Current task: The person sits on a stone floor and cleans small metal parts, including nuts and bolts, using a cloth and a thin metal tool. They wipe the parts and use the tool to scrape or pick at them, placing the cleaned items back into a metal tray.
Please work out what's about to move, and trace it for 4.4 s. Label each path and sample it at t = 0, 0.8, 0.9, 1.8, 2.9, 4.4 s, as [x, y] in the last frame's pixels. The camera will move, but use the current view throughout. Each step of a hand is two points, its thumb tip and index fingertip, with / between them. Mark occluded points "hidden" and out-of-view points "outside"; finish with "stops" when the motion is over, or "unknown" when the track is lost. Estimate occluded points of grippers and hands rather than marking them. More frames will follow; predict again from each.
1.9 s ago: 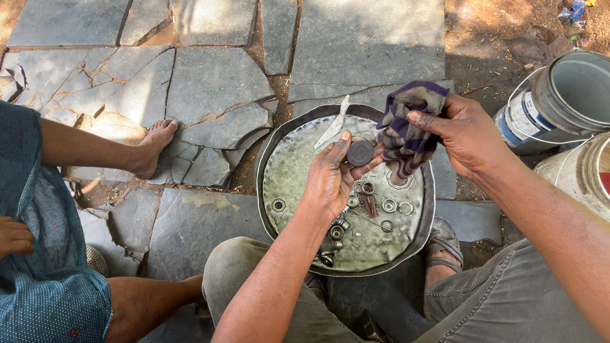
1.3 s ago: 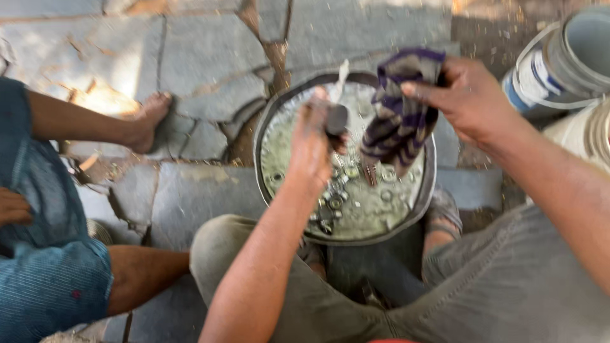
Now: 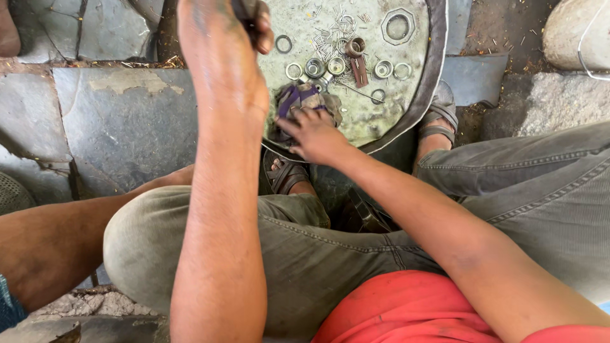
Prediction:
purple and grey striped cloth: [303, 105] [297, 128] stops
dark cylindrical metal bearing cup: [245, 11] [274, 3] [278, 1] hidden [328, 111] [378, 136]
thin metal pick tool: [357, 91] [343, 106] [349, 91] [386, 99] [575, 80] [438, 186]
left hand: outside outside outside [350, 122]/[357, 108] [347, 74]/[338, 103] [354, 97]/[389, 115]
right hand: [292, 150]/[279, 118] [355, 102]/[362, 95] [350, 102]/[357, 91] [384, 105]/[379, 105] outside/[579, 46] [468, 227]/[440, 209]

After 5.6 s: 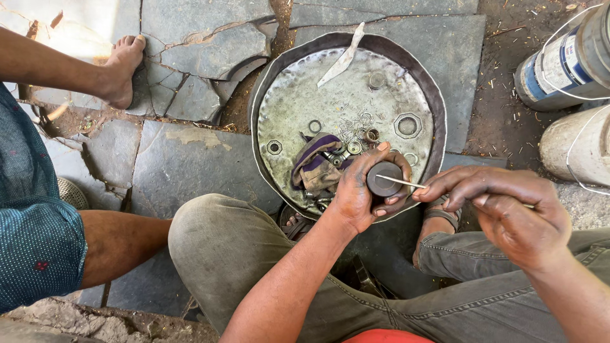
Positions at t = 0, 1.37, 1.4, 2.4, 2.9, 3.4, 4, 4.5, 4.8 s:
dark cylindrical metal bearing cup: [385, 179] [392, 185] [393, 186] [383, 173] [373, 168] [377, 172] stops
thin metal pick tool: [429, 189] [446, 195] [446, 197] [419, 201] [409, 204] [407, 211] [412, 205] [418, 212] [427, 205]
left hand: [381, 139]/[405, 178] [396, 153]/[406, 180] [396, 154]/[406, 180] [381, 147]/[393, 163] [363, 136]/[387, 160] [369, 138]/[393, 164] stops
right hand: [488, 209]/[453, 207] [494, 196]/[466, 203] [494, 197]/[468, 202] [440, 246]/[425, 224] [436, 253]/[418, 236] [439, 253]/[420, 245] [439, 249]/[423, 241] [436, 256]/[423, 250] [451, 248]/[440, 246]

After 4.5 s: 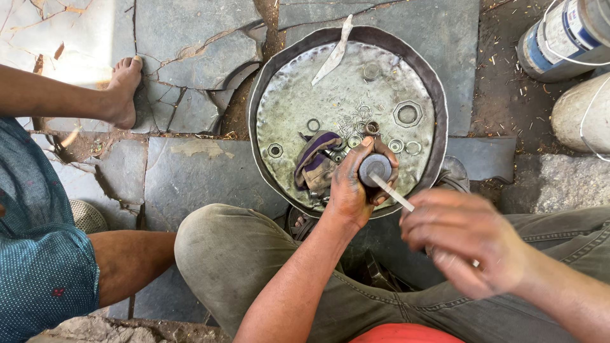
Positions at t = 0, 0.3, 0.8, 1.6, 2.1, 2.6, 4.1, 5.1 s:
dark cylindrical metal bearing cup: [375, 171] [373, 169] [373, 167] [372, 172] [374, 172] [374, 173] [386, 183] [384, 180]
thin metal pick tool: [409, 206] [418, 199] [422, 196] [414, 202] [414, 205] [410, 210] [435, 201] [431, 211]
left hand: [364, 138]/[388, 161] [361, 137]/[387, 161] [359, 139]/[385, 158] [359, 143]/[385, 163] [361, 144]/[387, 164] [361, 143]/[388, 164] [389, 161]/[401, 173] [388, 161]/[398, 174]
right hand: [430, 250]/[417, 244] [445, 241]/[434, 239] [454, 240]/[438, 233] [438, 249]/[434, 245] [434, 245]/[434, 250] [437, 259]/[429, 251] [483, 220]/[477, 234] [475, 246]/[472, 245]

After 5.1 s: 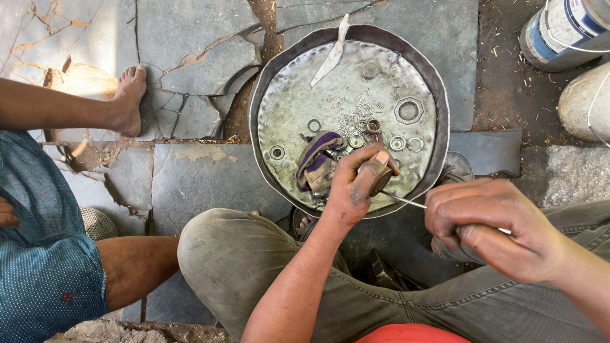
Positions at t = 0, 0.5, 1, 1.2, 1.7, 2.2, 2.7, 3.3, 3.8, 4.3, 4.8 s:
dark cylindrical metal bearing cup: [379, 178] [381, 178] [379, 179] [375, 180] [373, 177] [369, 175] [370, 169] [373, 174] stops
thin metal pick tool: [424, 207] [425, 205] [427, 198] [424, 194] [421, 195] [413, 199] [415, 198] [408, 211] [406, 210] [405, 208] [409, 206]
left hand: [381, 159]/[393, 171] [383, 158]/[394, 171] [379, 157]/[393, 170] [368, 154]/[389, 170] [366, 145]/[389, 169] [358, 140]/[385, 164] [359, 143]/[384, 162] [362, 142]/[389, 166] [362, 141]/[387, 164] [360, 139]/[386, 163] [364, 141]/[390, 165]
right hand: [468, 240]/[466, 240] [463, 240]/[465, 238] [474, 223]/[470, 235] [482, 208]/[472, 220] [472, 218]/[459, 228] [463, 241]/[450, 241] [439, 249]/[432, 239] [444, 262]/[428, 253] [437, 261]/[421, 248] [439, 254]/[426, 246] [444, 253]/[432, 248]

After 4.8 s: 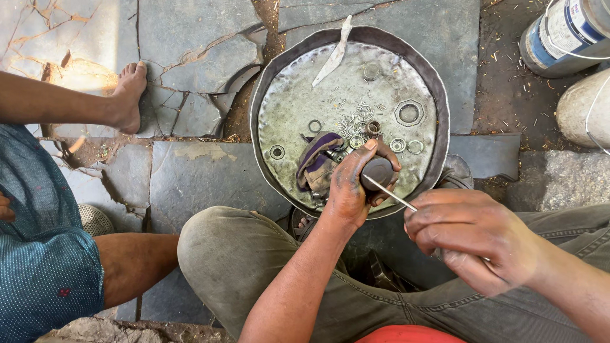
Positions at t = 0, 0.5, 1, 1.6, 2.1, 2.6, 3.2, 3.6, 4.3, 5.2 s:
purple and grey striped cloth: [317, 163] [317, 163] [317, 163] [317, 163] [317, 163] [317, 163] [317, 163] [317, 163] [317, 163] [330, 170]
dark cylindrical metal bearing cup: [376, 173] [375, 173] [373, 171] [363, 169] [369, 170] [374, 174] [378, 178] [378, 176] [270, 158] [263, 161]
thin metal pick tool: [411, 207] [408, 211] [411, 210] [420, 199] [425, 190] [422, 192] [419, 199] [422, 193] hidden hidden
left hand: [367, 141]/[392, 165] [365, 140]/[391, 166] [362, 139]/[388, 163] [348, 136]/[374, 156] [354, 137]/[379, 158] [364, 141]/[388, 165] [367, 142]/[392, 168] [365, 142]/[391, 167] [268, 120]/[305, 129] [260, 117]/[302, 125]
right hand: [445, 254]/[434, 249] [449, 261]/[436, 253] [453, 262]/[440, 253] [449, 243]/[451, 244] [455, 235]/[449, 233] [451, 237]/[450, 237] [451, 248]/[448, 243] [447, 238]/[446, 238] [392, 216]/[386, 198] [373, 161]/[388, 152]

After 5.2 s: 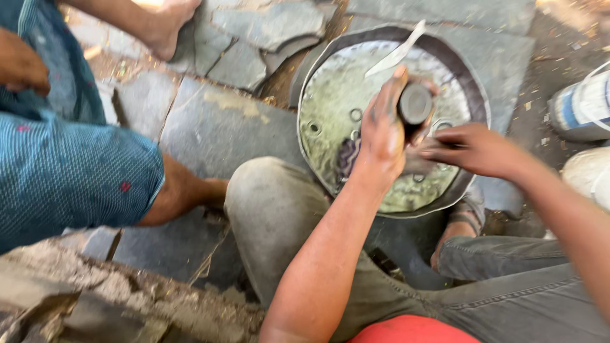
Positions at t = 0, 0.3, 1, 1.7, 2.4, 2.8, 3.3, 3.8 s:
purple and grey striped cloth: [367, 160] [474, 167] [455, 149] [525, 132] [532, 112] [532, 139] [519, 140] [505, 141]
dark cylindrical metal bearing cup: [415, 103] [461, 131] [497, 133] [539, 136] [405, 180] [431, 164] stops
left hand: [395, 68]/[429, 90] [444, 103]/[462, 121] [468, 133]/[465, 139] [477, 158]/[486, 125] [371, 185]/[370, 172] [374, 171]/[368, 157] [354, 194]/[336, 180] [347, 197]/[337, 181]
right hand: [432, 157]/[443, 153] [508, 165]/[513, 140] [508, 105]/[525, 110] [581, 105]/[601, 100] [581, 100]/[582, 107] [572, 106]/[570, 112] unknown

